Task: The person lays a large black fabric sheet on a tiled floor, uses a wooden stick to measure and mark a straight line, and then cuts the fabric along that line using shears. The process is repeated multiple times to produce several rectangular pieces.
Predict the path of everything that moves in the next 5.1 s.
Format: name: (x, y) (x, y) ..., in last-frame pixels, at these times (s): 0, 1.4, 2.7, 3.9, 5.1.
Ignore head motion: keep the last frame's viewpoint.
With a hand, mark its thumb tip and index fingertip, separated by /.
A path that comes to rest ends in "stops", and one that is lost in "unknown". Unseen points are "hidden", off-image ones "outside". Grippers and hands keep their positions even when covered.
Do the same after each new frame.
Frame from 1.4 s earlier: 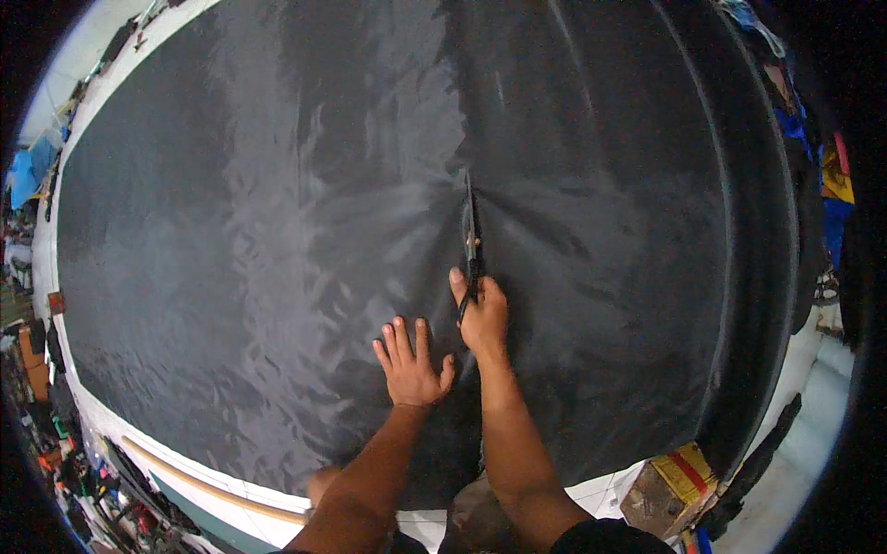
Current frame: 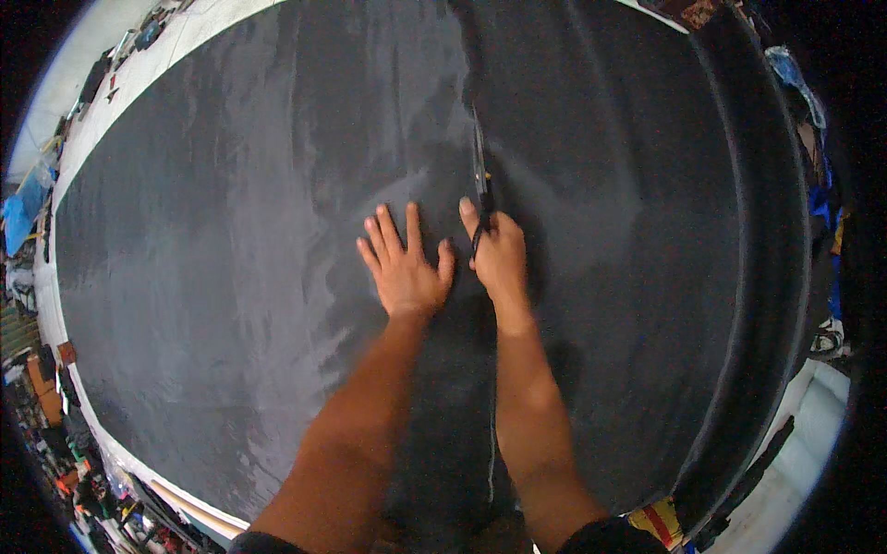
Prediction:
black tailor's shears: (481, 186) (583, 432) outside stops
large black fabric sheet from a roll: (617, 249) (617, 249) (617, 249) (758, 513) hidden
left hand: (442, 243)/(410, 206) (445, 249)/(413, 211) (301, 545)/(299, 539) outside unknown
right hand: (465, 204)/(476, 233) (568, 427)/(598, 425) (529, 542)/(532, 540) outside unknown

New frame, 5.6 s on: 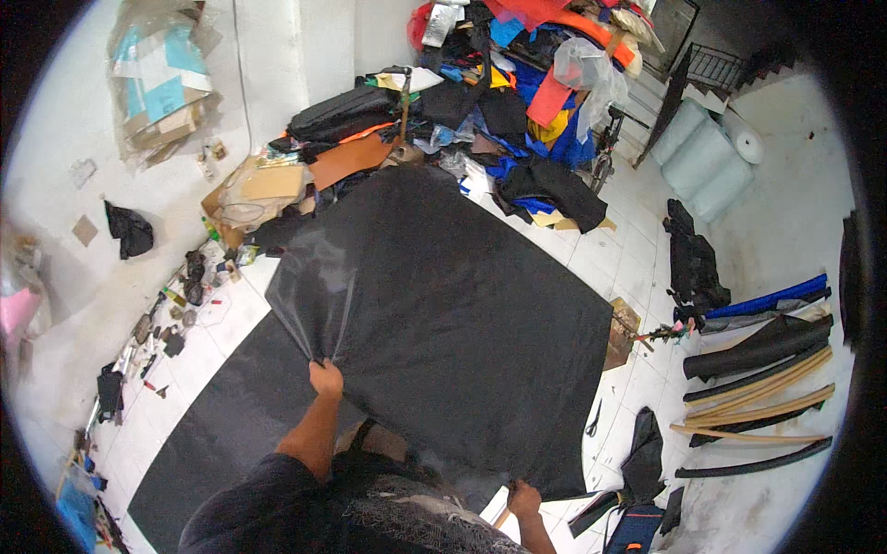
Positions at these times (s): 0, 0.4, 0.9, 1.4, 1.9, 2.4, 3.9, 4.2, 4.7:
large black fabric sheet from a roll: (443, 319) (406, 374) (312, 461) (258, 528) (211, 548) outside outside outside outside
left hand: (325, 358)/(316, 359) (264, 420)/(258, 418) (217, 498)/(219, 497) (174, 543)/(175, 541) (136, 543)/(135, 537) outside (177, 546)/(180, 541) (156, 535)/(154, 529) (133, 548)/(131, 543)
right hand: (508, 488)/(514, 485) (449, 553)/(454, 546) outside outside outside unknown

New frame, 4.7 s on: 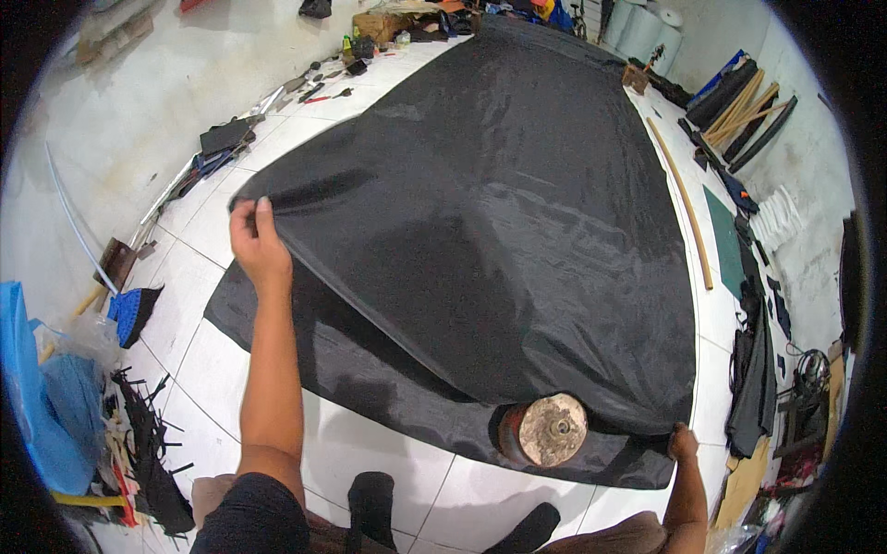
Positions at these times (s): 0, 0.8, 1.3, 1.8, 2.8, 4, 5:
large black fabric sheet from a roll: (506, 215) (491, 215) (533, 242) (516, 312) (553, 323) (560, 335) (483, 364)
round red can weight: (545, 431) (545, 431) (532, 430) (516, 473) (494, 505) stops
left hand: (263, 203)/(255, 202) (218, 294)/(217, 309) (377, 343)/(377, 344) (402, 376)/(395, 383) (360, 387)/(348, 394) (346, 394)/(343, 399) (360, 407)/(350, 414)
right hand: (677, 434)/(677, 429) (625, 441)/(626, 439) (561, 435)/(566, 407) (514, 488)/(525, 471) (563, 465)/(571, 461) (651, 470)/(650, 477) (604, 452)/(616, 441)

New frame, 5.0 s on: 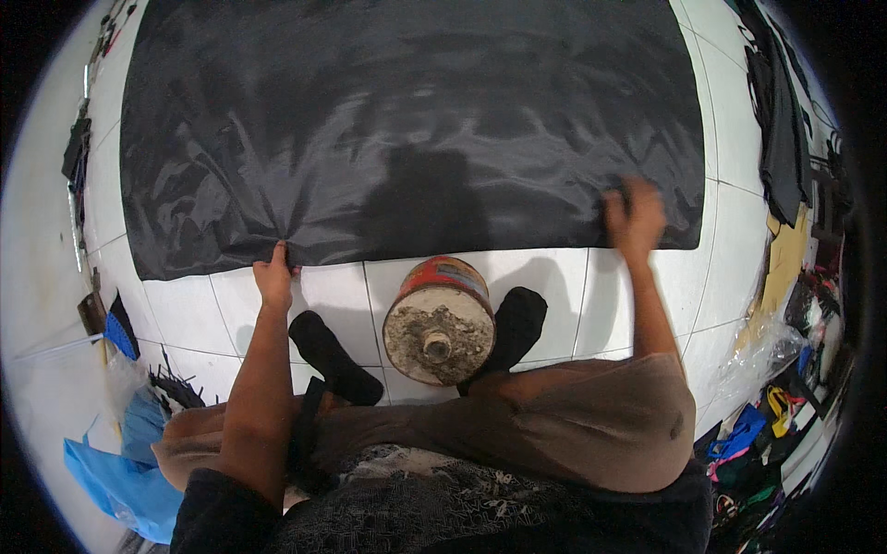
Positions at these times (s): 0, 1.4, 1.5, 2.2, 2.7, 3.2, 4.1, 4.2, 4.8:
large black fabric sheet from a roll: (409, 111) (272, 80) (268, 93) (314, 39) (410, 78) stops
round red can weight: (439, 323) (439, 323) (439, 323) (439, 323) (439, 323) (439, 323) (452, 323) (462, 308) (454, 209)
left hand: (281, 241)/(282, 252) (87, 281)/(74, 284) (104, 291)/(91, 293) (165, 234)/(149, 239) (185, 211)/(168, 201) (297, 256)/(298, 225) (296, 254)/(301, 216) (296, 252)/(302, 213) (295, 272)/(303, 224)
right hand: (612, 195)/(627, 178) (562, 267)/(565, 203) (555, 268)/(559, 203) (547, 269)/(552, 202) (538, 269)/(542, 207) (532, 248)/(512, 193) (461, 355)/(457, 316) (463, 339)/(471, 297) (455, 236)/(458, 190)

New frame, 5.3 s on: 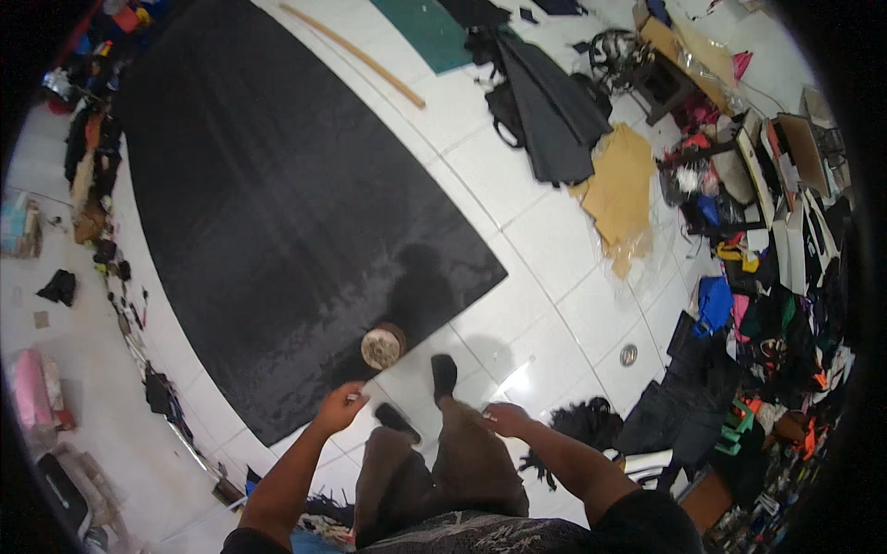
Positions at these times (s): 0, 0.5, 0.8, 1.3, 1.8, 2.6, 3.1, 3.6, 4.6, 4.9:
large black fabric sheet from a roll: (284, 215) (284, 215) (284, 215) (284, 215) (284, 215) (284, 215) (284, 215) (284, 215) (242, 11) (247, 14)
left hand: (366, 398)/(362, 388) (376, 409)/(371, 410) (346, 164)/(340, 171) (366, 125)/(362, 140) (312, 6)/(308, 17) (333, 9)/(335, 17) outside outside outside outside
right hand: (479, 426)/(485, 418) (595, 361)/(600, 365) (585, 299)/(584, 306) (574, 89)/(578, 96) outside outside outside outside outside (255, 4)/(253, 6)

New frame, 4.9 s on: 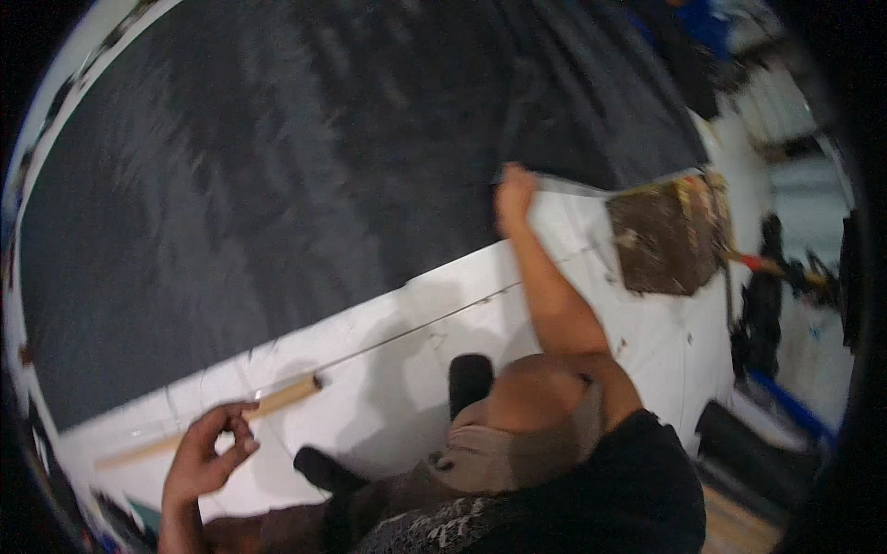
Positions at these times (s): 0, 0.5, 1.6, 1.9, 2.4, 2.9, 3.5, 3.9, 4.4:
large black fabric sheet from a roll: (305, 173) (286, 200) (273, 196) (102, 296) stops
long brown cardboard tube: (194, 431) (194, 431) (194, 431) (194, 431) (204, 422) (155, 332) (161, 228) (249, 91) (353, 75)
left hand: (254, 444)/(250, 409) (254, 381)/(245, 349) (296, 331)/(283, 305) (238, 335)/(222, 313) (194, 421)/(200, 449) (165, 355)/(162, 354) (174, 341)/(150, 351) (175, 344)/(157, 351) (184, 340)/(159, 348)
right hand: (505, 177)/(504, 170) (528, 197)/(533, 213) (414, 275)/(407, 248) (396, 299)/(379, 274) (429, 297)/(422, 273) (261, 336)/(243, 308) (213, 237)/(208, 214) (317, 146)/(333, 129) (412, 155)/(424, 144)

